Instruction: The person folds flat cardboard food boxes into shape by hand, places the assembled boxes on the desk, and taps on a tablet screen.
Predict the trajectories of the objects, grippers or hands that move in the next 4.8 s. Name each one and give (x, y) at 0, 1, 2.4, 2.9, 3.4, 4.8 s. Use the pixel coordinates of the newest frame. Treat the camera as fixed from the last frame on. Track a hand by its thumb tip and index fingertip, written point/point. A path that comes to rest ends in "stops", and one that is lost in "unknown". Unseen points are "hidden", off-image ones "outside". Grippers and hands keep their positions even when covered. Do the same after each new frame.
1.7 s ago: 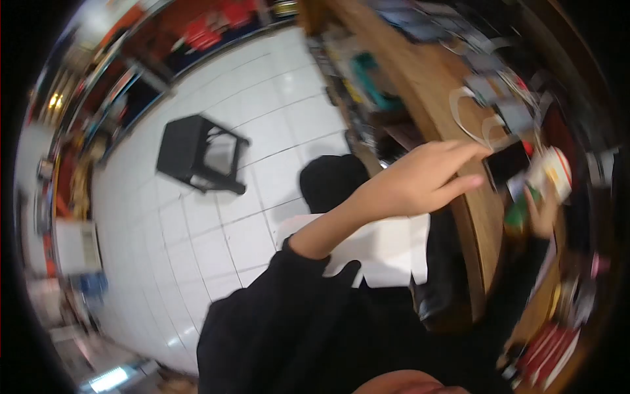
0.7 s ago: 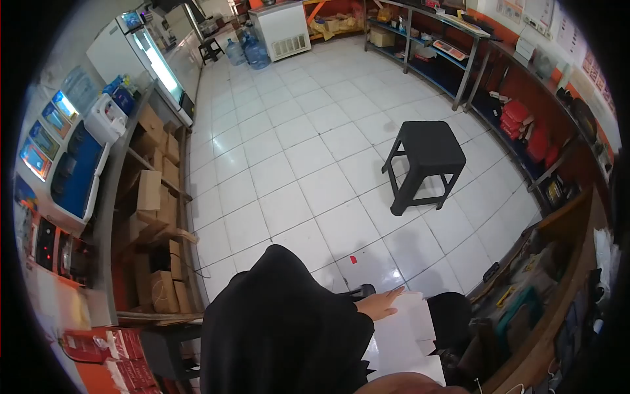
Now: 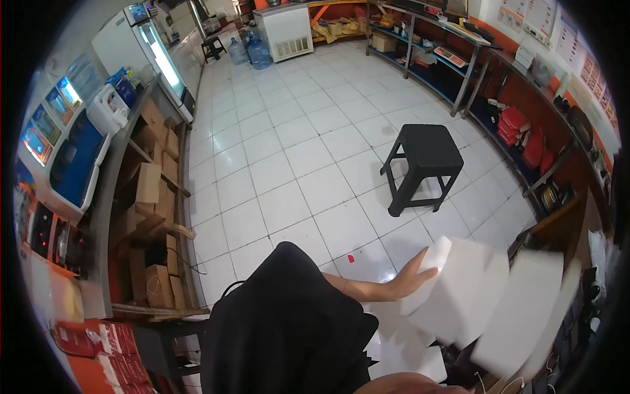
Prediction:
printed cardboard food box: (487, 300) (479, 318) (480, 293) (487, 286) (496, 292) (491, 316)
left hand: (436, 275)/(435, 253) (433, 329)/(446, 319) (436, 338)/(443, 331) (442, 336)/(445, 331) (440, 328)/(450, 325) (468, 349)/(478, 342)
right hand: (487, 362)/(495, 357) (451, 350)/(460, 345) (442, 342)/(442, 344) (439, 339)/(446, 335) (467, 348)/(477, 344) (467, 359)/(480, 357)

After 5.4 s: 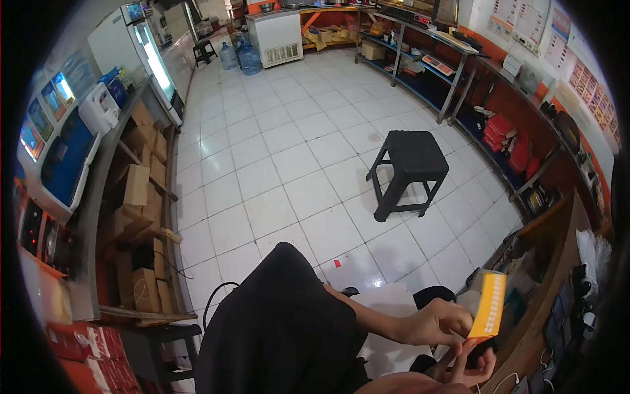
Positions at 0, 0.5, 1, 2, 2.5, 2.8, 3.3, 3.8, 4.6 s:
printed cardboard food box: (482, 307) (485, 320) (465, 302) (448, 290) (461, 263) (472, 311) (458, 308) (449, 310) (457, 299)
left hand: (462, 345)/(470, 337) (447, 364)/(479, 358) (456, 325)/(461, 319) (455, 330)/(459, 320) (469, 297)/(469, 291) (427, 351)/(431, 344) (427, 341)/(429, 336) (435, 331)/(432, 329) (434, 340)/(442, 331)
right hand: (467, 353)/(476, 349) (491, 357)/(503, 352) (484, 348)/(491, 340) (458, 337)/(463, 332) (433, 330)/(462, 314) (454, 349)/(469, 345) (445, 346)/(452, 340) (437, 343)/(443, 342) (435, 342)/(438, 339)

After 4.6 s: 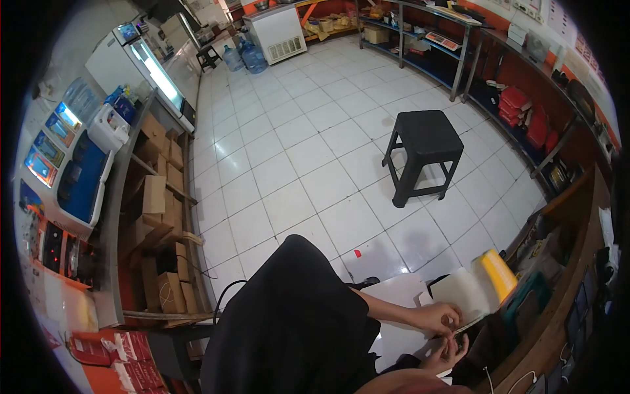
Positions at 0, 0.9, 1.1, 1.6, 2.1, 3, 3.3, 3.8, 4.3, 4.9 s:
printed cardboard food box: (472, 291) (512, 338) (515, 339) (515, 358) (511, 351) (516, 343) (514, 344) (523, 324) (491, 319) (490, 327)
left hand: (447, 336)/(455, 327) (504, 363)/(497, 361) (502, 355)/(503, 349) (490, 361)/(492, 359) (481, 361)/(489, 358) (487, 357)/(489, 353) (484, 361)/(491, 352) (487, 288)/(504, 281) (483, 329)/(489, 315) (482, 342)/(490, 331)
right hand: (448, 338)/(452, 335) (481, 385)/(502, 378) (482, 391)/(488, 387) (488, 381)/(499, 383) (484, 372)/(490, 378) (488, 366)/(496, 363) (489, 362)/(503, 357) (478, 349)/(509, 353) (477, 358)/(489, 351) (481, 356)/(488, 355)

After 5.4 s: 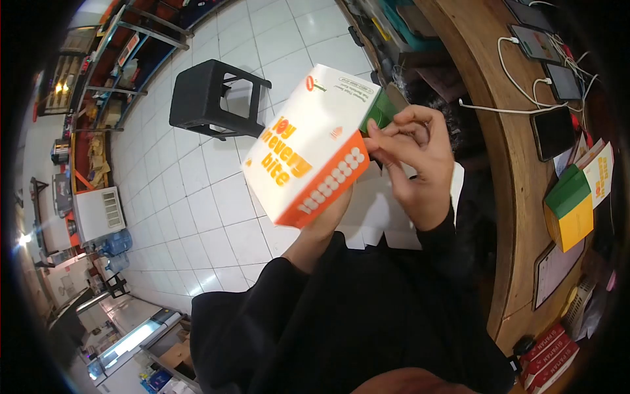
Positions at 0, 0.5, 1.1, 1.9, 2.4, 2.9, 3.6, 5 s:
printed cardboard food box: (313, 146) (419, 157) (384, 165) (500, 192) (590, 200) (579, 199) stops
printed cardboard food box: (374, 212) (374, 212) (374, 212) (374, 212) (374, 212) (374, 212) (377, 212) (390, 33)
left hand: (367, 144)/(359, 126) (410, 218)/(405, 156) (339, 98)/(339, 112) (480, 215)/(474, 147) (411, 141)/(412, 97) (268, 157)/(274, 151) (306, 203)/(286, 185) (354, 141)/(355, 134)
right hand: (380, 155)/(374, 137) (449, 139)/(467, 81) (417, 155)/(426, 126) (497, 278)/(470, 200) (573, 206)/(602, 211) (535, 212)/(542, 194) (432, 239)/(435, 235) (395, 153)/(396, 135)

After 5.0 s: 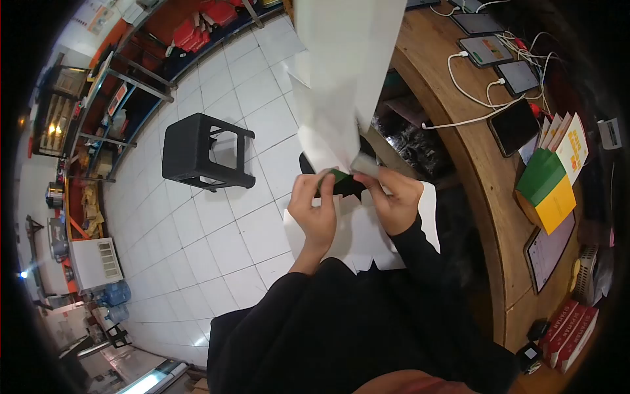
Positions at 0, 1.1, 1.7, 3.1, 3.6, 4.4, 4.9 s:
printed cardboard food box: (340, 89) (300, 108) (296, 118) (296, 173) (305, 156) (312, 124) (311, 172)
left hand: (329, 177)/(329, 172) (349, 186)/(344, 179) (349, 195)/(340, 170) (336, 206)/(315, 191) (327, 204)/(303, 179) (313, 175)/(302, 149) (310, 184)/(299, 159)
right hand: (363, 182)/(361, 167) (360, 180)/(363, 177) (347, 182)/(347, 169) (350, 208)/(351, 196) (338, 214)/(329, 200) (449, 185)/(464, 152) (409, 218)/(418, 213)

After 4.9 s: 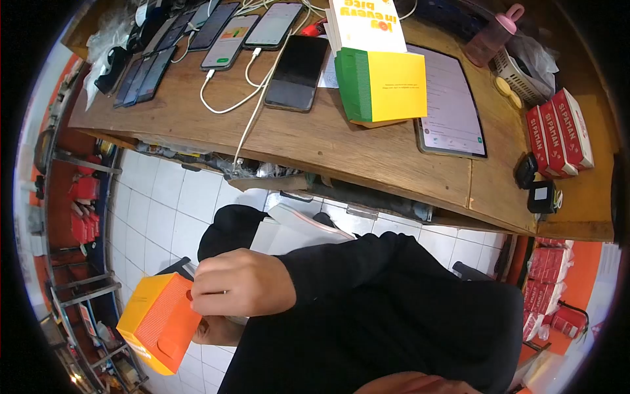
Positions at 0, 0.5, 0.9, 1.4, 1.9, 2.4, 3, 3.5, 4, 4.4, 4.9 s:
printed cardboard food box: (160, 320) (170, 329) (159, 314) (154, 300) (158, 312) (144, 300) (182, 326) (166, 320) (186, 327) (170, 282) (175, 275)
left hand: (178, 316)/(167, 303) (181, 322)/(169, 310) (180, 320)/(168, 308) (177, 319)/(165, 306) (165, 321)/(157, 310) (207, 317)/(184, 294) (197, 285)/(189, 286) (198, 288)/(189, 291) (210, 288)/(197, 288) (187, 307)/(180, 300) (190, 262)/(189, 262)
right hand: (209, 308)/(204, 304) (220, 315)/(213, 314) (214, 316)/(211, 313) (214, 322)/(212, 313) (258, 325)/(214, 291) (221, 287)/(207, 272) (210, 280)/(200, 279) (214, 286)/(210, 282) (218, 295)/(218, 291) (230, 316)/(199, 303) (479, 109)/(478, 91)

